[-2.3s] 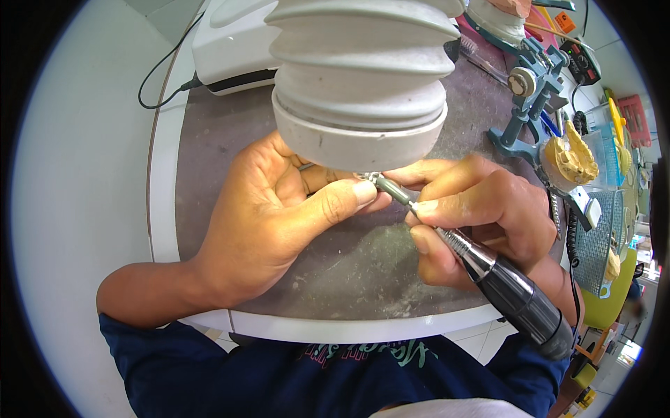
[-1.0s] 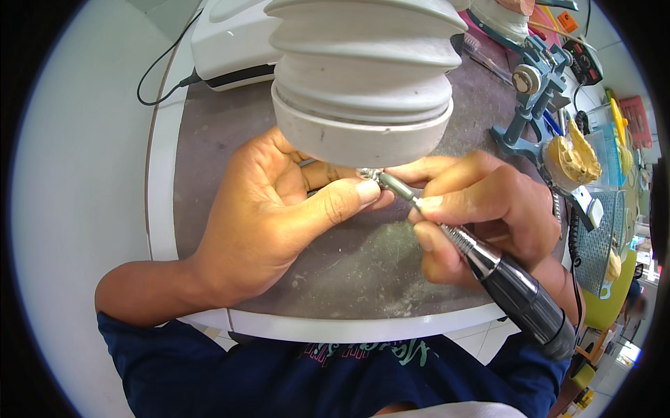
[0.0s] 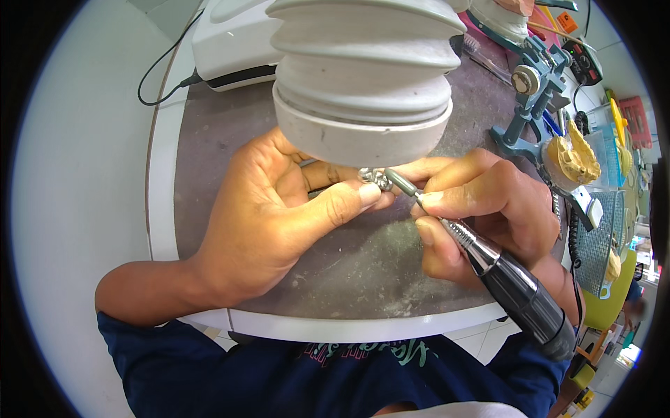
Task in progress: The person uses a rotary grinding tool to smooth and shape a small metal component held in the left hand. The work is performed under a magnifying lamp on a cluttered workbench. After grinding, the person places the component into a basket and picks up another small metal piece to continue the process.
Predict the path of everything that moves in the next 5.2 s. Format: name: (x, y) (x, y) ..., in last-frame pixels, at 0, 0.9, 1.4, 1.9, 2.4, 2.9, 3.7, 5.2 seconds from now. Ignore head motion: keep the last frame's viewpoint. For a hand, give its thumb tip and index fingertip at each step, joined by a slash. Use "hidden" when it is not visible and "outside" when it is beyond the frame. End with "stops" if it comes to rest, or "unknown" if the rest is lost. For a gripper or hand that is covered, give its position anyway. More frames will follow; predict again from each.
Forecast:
small metal dental bridge: (376, 178) (376, 173) (373, 167) (369, 160) (374, 172) (374, 175) hidden (371, 171)
right hand: (420, 223)/(432, 201) (431, 223)/(447, 202) (427, 217)/(435, 198) (426, 207)/(435, 194) (421, 215)/(435, 200) stops

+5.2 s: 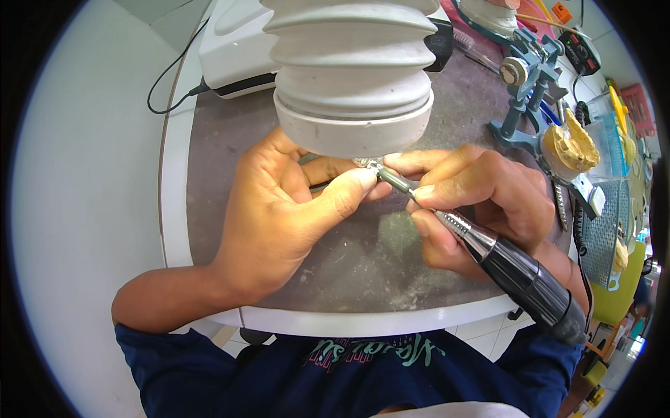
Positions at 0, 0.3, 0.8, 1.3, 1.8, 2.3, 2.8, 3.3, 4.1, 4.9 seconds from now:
black and silver rotary handpiece: (486, 247) (509, 212) (494, 209) (502, 240) (493, 258) (482, 258) stops
small metal dental bridge: (371, 165) (378, 169) (395, 173) (378, 171) (386, 180) stops
left hand: (367, 176)/(365, 131) (372, 178)/(376, 141) (374, 181)/(386, 164) (363, 169)/(376, 144) (373, 177)/(376, 146) (379, 181)/(379, 138) (380, 184)/(383, 139) (378, 183)/(378, 139) stops
right hand: (417, 208)/(428, 191) (429, 187)/(444, 153) (412, 175)/(425, 147) (430, 208)/(446, 180) (427, 230)/(445, 207) (416, 222)/(435, 205) (420, 221)/(433, 202) (416, 220)/(433, 202) (423, 217)/(442, 199) (420, 215)/(437, 196)

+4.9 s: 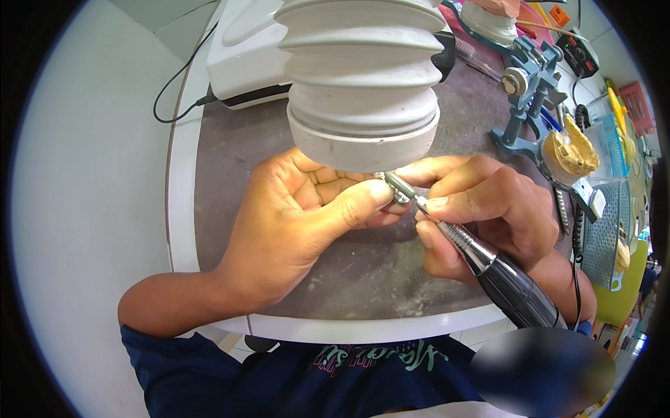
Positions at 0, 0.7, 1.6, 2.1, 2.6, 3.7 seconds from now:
black and silver rotary handpiece: (486, 261) (507, 248) (511, 216) (509, 214) stops
small metal dental bridge: (395, 191) (387, 186) (383, 202) stops
left hand: (381, 188)/(381, 148) (378, 178)/(386, 150) (373, 184)/(397, 179) stops
right hand: (425, 221)/(441, 202) (441, 215)/(463, 189) (445, 215)/(461, 185) stops

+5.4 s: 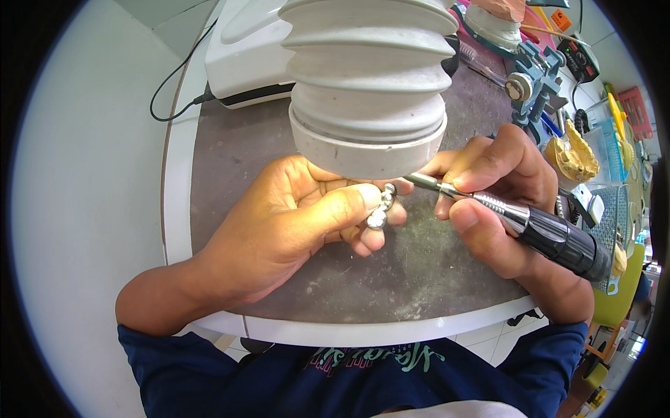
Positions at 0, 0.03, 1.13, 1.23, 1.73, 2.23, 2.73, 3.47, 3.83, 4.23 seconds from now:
black and silver rotary handpiece: (518, 222) (520, 223) (485, 269) (484, 270) (486, 270) (483, 272) (486, 273) (482, 273) (486, 271) (499, 259)
left hand: (377, 191)/(393, 186) (377, 190)/(393, 184) (382, 192)/(395, 174) (380, 191)/(396, 174) (378, 195)/(394, 175) (381, 196)/(397, 175) (380, 195)/(395, 174) (378, 193)/(393, 172) (376, 191)/(392, 169) (373, 183)/(384, 158)
right hand: (457, 216)/(470, 181) (457, 217)/(471, 182) (417, 234)/(436, 218) (417, 232)/(435, 218) (419, 231)/(439, 216) (417, 234)/(436, 222) (421, 234)/(442, 220) (417, 232)/(438, 221) (422, 231)/(442, 213) (432, 237)/(445, 211)

